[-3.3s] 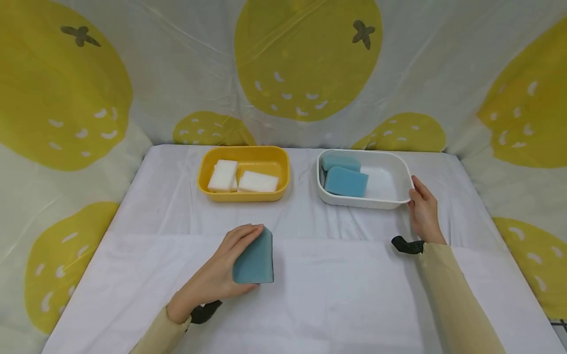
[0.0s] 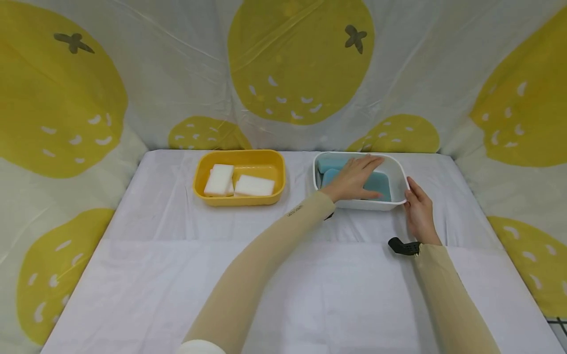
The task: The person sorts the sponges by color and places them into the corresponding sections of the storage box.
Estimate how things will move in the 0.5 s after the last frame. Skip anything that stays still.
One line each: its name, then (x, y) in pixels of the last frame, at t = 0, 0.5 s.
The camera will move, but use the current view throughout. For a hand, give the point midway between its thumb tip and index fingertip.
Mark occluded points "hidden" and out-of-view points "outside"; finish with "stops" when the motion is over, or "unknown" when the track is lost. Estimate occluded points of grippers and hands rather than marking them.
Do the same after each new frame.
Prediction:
left hand: (390, 177) (352, 172)

